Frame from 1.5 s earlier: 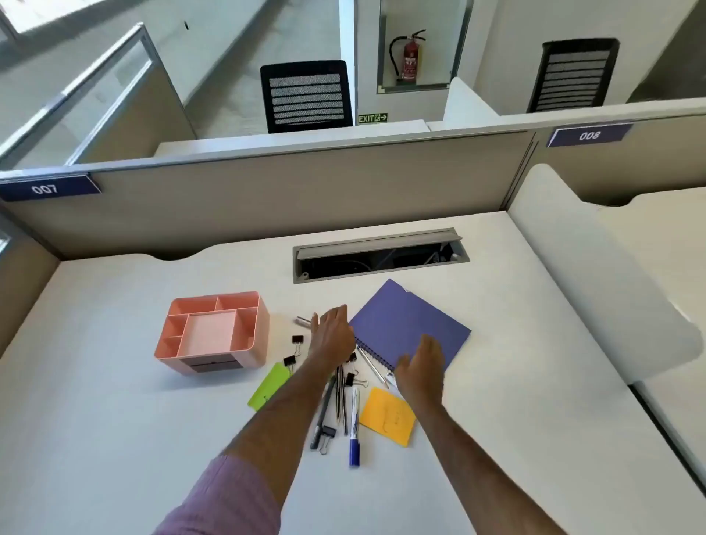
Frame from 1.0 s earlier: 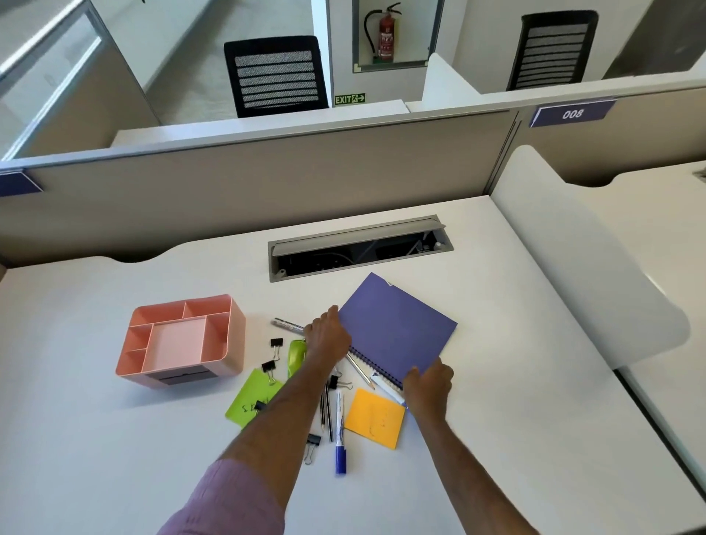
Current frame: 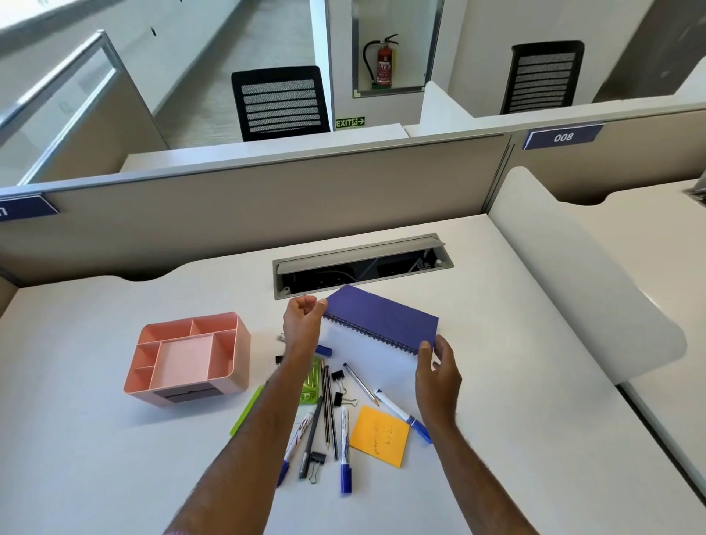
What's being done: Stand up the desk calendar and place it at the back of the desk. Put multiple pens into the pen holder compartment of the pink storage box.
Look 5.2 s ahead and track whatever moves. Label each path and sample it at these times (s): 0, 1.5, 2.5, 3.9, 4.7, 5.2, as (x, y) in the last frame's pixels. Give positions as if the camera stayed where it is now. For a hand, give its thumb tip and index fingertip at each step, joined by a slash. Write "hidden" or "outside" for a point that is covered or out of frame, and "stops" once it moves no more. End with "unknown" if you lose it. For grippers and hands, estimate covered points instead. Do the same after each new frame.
blue spiral desk calendar: (382, 319) (356, 290) (357, 292) stops
white marker with blue cap: (404, 416) (404, 416) (404, 416) (394, 438) (291, 520) (124, 401)
left hand: (323, 302)/(316, 302) (309, 276)/(300, 273) (311, 300)/(295, 284) (299, 460)/(283, 434) (322, 492)/(321, 470) (150, 367)/(151, 357)
right hand: (425, 345)/(431, 335) (402, 276)/(414, 275) (405, 299)/(416, 275) (420, 443)/(418, 431) (324, 460)/(336, 428) (336, 485)/(342, 462)

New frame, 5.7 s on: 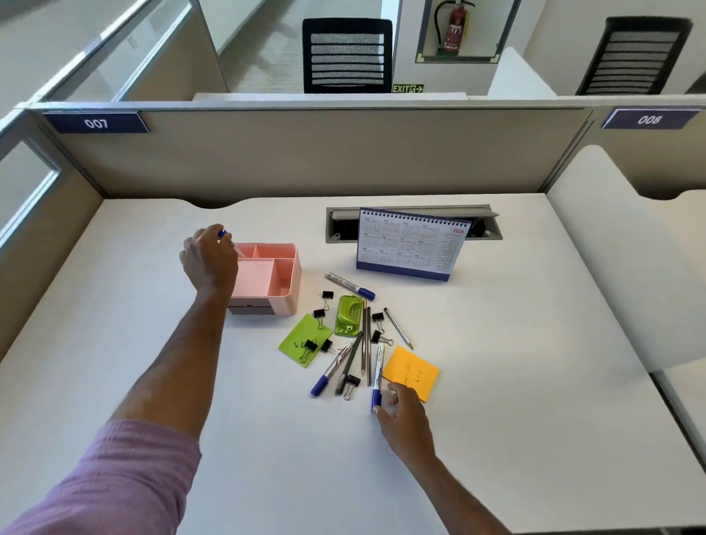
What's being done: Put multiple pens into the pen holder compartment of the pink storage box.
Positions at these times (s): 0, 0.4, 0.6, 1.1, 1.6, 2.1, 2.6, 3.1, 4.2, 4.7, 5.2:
white marker with blue cap: (223, 235) (194, 251) (211, 270) (201, 268) stops
white marker with blue cap: (377, 378) (378, 376) (377, 375) (373, 366) (351, 345) (241, 272) (206, 264) (212, 273) (207, 269) stops
white marker with blue cap: (330, 372) (330, 372) (330, 372) (330, 372) (330, 372) (330, 372) (330, 372) (330, 372) (272, 301) (208, 266) (212, 265)
left hand: (220, 240)/(221, 235) (186, 255)/(186, 244) (202, 276)/(206, 267) (289, 319)/(283, 300) (348, 381)/(357, 364) (232, 274)/(219, 263) (203, 271)/(198, 262) (210, 282)/(208, 272) (265, 314)/(264, 301) (199, 275)/(195, 260) (196, 280)/(208, 267)
right hand: (375, 407)/(387, 386) (372, 405)/(383, 385) (369, 404)/(378, 386) (371, 390)/(380, 381) (353, 368)/(358, 370) (362, 395)/(356, 370) (363, 399)/(355, 371) (354, 390)/(336, 363) (332, 348)/(331, 324) (371, 323)/(367, 293) (371, 316)/(362, 292)

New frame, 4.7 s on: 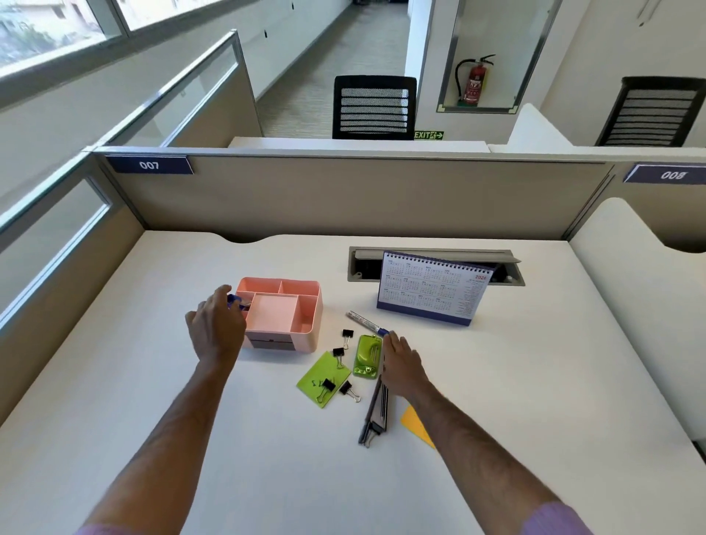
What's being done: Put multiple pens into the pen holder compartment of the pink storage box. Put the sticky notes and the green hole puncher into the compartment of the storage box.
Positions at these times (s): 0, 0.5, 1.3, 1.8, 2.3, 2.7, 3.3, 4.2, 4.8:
white marker with blue cap: (367, 324) (365, 321) (374, 320) (373, 320) (367, 330) (280, 301) (231, 291) stops
orange sticky note pad: (417, 426) (417, 426) (417, 426) (417, 426) (417, 426) (417, 426) (417, 426) (421, 419) (375, 354)
left hand: (228, 309)/(226, 295) (225, 313)/(236, 301) (271, 340)/(271, 323) (297, 338)/(296, 324) (365, 346)/(366, 318) (280, 301)/(271, 287) (227, 290)/(224, 288) (308, 324)/(302, 314) (358, 347)/(363, 342)
right hand: (390, 366)/(388, 334) (390, 358)/(382, 333) (401, 352)/(385, 336) (394, 328)/(387, 326) (365, 336)/(369, 318) (375, 376)/(370, 361) (375, 410)/(372, 395) (421, 424)/(434, 408) (392, 382)/(395, 364)

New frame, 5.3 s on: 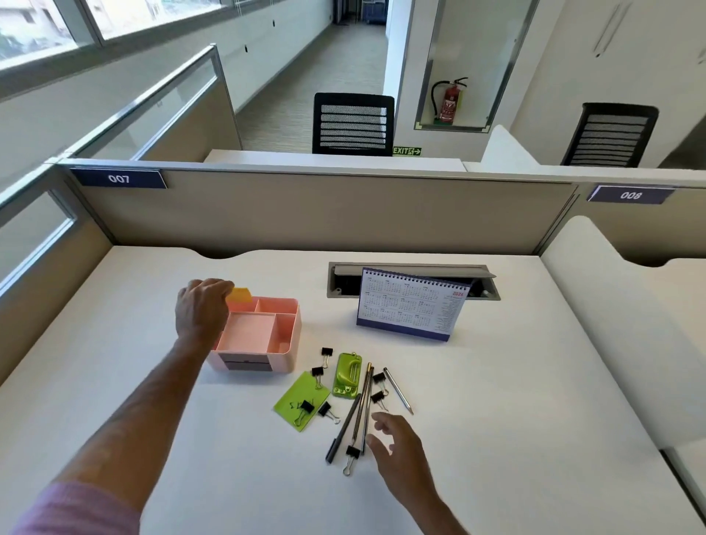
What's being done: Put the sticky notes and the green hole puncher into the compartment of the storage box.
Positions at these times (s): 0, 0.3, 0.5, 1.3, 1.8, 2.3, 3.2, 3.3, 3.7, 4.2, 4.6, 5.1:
green sticky note pad: (301, 400) (301, 400) (301, 400) (292, 402) (303, 400) (310, 381) (236, 303) stops
green hole puncher: (347, 375) (347, 375) (347, 375) (347, 375) (347, 375) (347, 375) (347, 375) (347, 375) (347, 375) (350, 365) (352, 367) (329, 343)
black binder clip: (306, 408) (306, 408) (306, 408) (306, 408) (301, 421) (288, 434) stops
left hand: (214, 293)/(228, 294) (222, 310)/(233, 307) (218, 321)/(231, 305) (236, 383)/(227, 365) (254, 380)/(241, 362) (307, 384)/(310, 359) (211, 298)/(221, 296) (216, 301)/(223, 298) (218, 307)/(225, 295) (277, 338)/(272, 326) (301, 344)/(297, 333) (325, 346)/(324, 316)
right hand: (369, 438)/(370, 418) (365, 445)/(366, 426) (365, 448)/(366, 429) (319, 400)/(320, 385) (317, 397)/(329, 385) (321, 381)/(319, 378) (348, 426)/(351, 407) (349, 427)/(353, 407) (348, 419)/(352, 404) (339, 374)/(359, 372) (339, 375)/(362, 377) (319, 372)/(340, 356)

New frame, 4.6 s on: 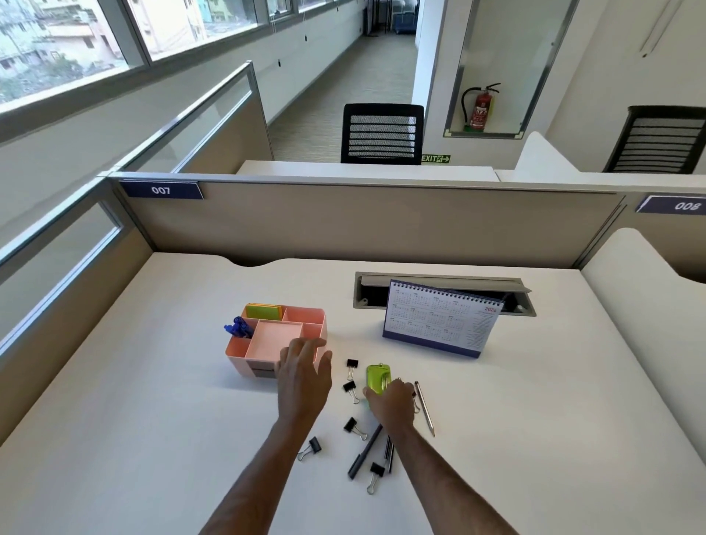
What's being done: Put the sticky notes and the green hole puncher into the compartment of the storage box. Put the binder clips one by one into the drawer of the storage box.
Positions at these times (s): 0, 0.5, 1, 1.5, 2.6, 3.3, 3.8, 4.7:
green hole puncher: (378, 382) (355, 357) (311, 295) (310, 304) (312, 315) stops
dark pencil: hidden hidden hidden hidden (397, 427) (371, 410) (210, 346) (233, 354)
dark pencil: (386, 411) (386, 411) (386, 411) (386, 411) (386, 411) (386, 411) (404, 425) (397, 426)
left hand: (327, 356)/(323, 344) (351, 359)/(350, 328) (303, 302)/(306, 279) (303, 309)/(308, 286) (336, 373)/(334, 354) (365, 423)/(362, 414) (189, 346)/(186, 349) (239, 399)/(223, 394)
right hand: (365, 389)/(388, 391) (345, 385)/(366, 370) (347, 405)/(360, 379) (362, 417)/(367, 399) (408, 434)/(387, 424) (379, 411)/(376, 405) (397, 459)/(374, 444) (405, 446)/(380, 441)

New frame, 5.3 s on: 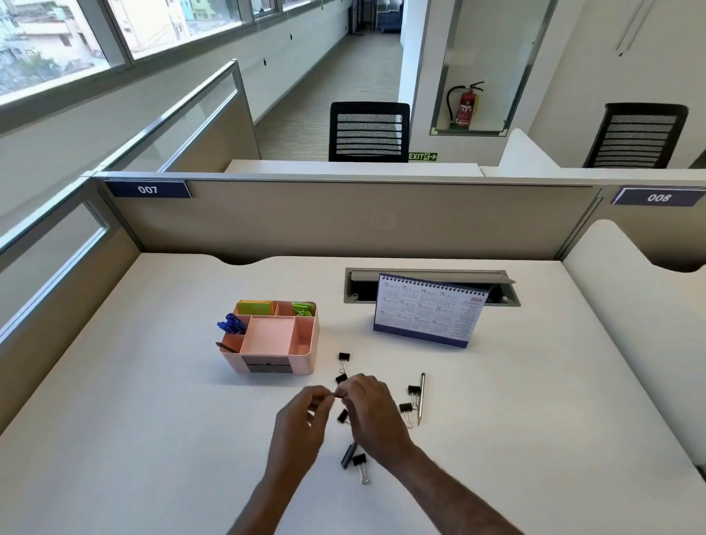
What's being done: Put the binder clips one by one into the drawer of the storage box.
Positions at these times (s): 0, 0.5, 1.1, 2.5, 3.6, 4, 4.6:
dark pencil: (335, 395) (236, 337) (224, 342) stops
silver pen: (421, 398) (421, 398) (422, 391) (300, 350) (227, 347) stops
black pen: (351, 452) (351, 452) (351, 452) (351, 452) (348, 444) (347, 445) (277, 335)
left hand: (331, 405)/(334, 400) (226, 341)/(222, 337) (220, 342)/(219, 339) (292, 355)/(295, 350) (298, 380)/(302, 382) (329, 432)/(329, 426) (276, 339)/(274, 337)
right hand: (344, 399)/(337, 394) (373, 408)/(367, 393) (431, 433)/(412, 409) (347, 387)/(340, 377) (380, 435)/(359, 431) (374, 439)/(357, 436) (355, 418)/(350, 395)

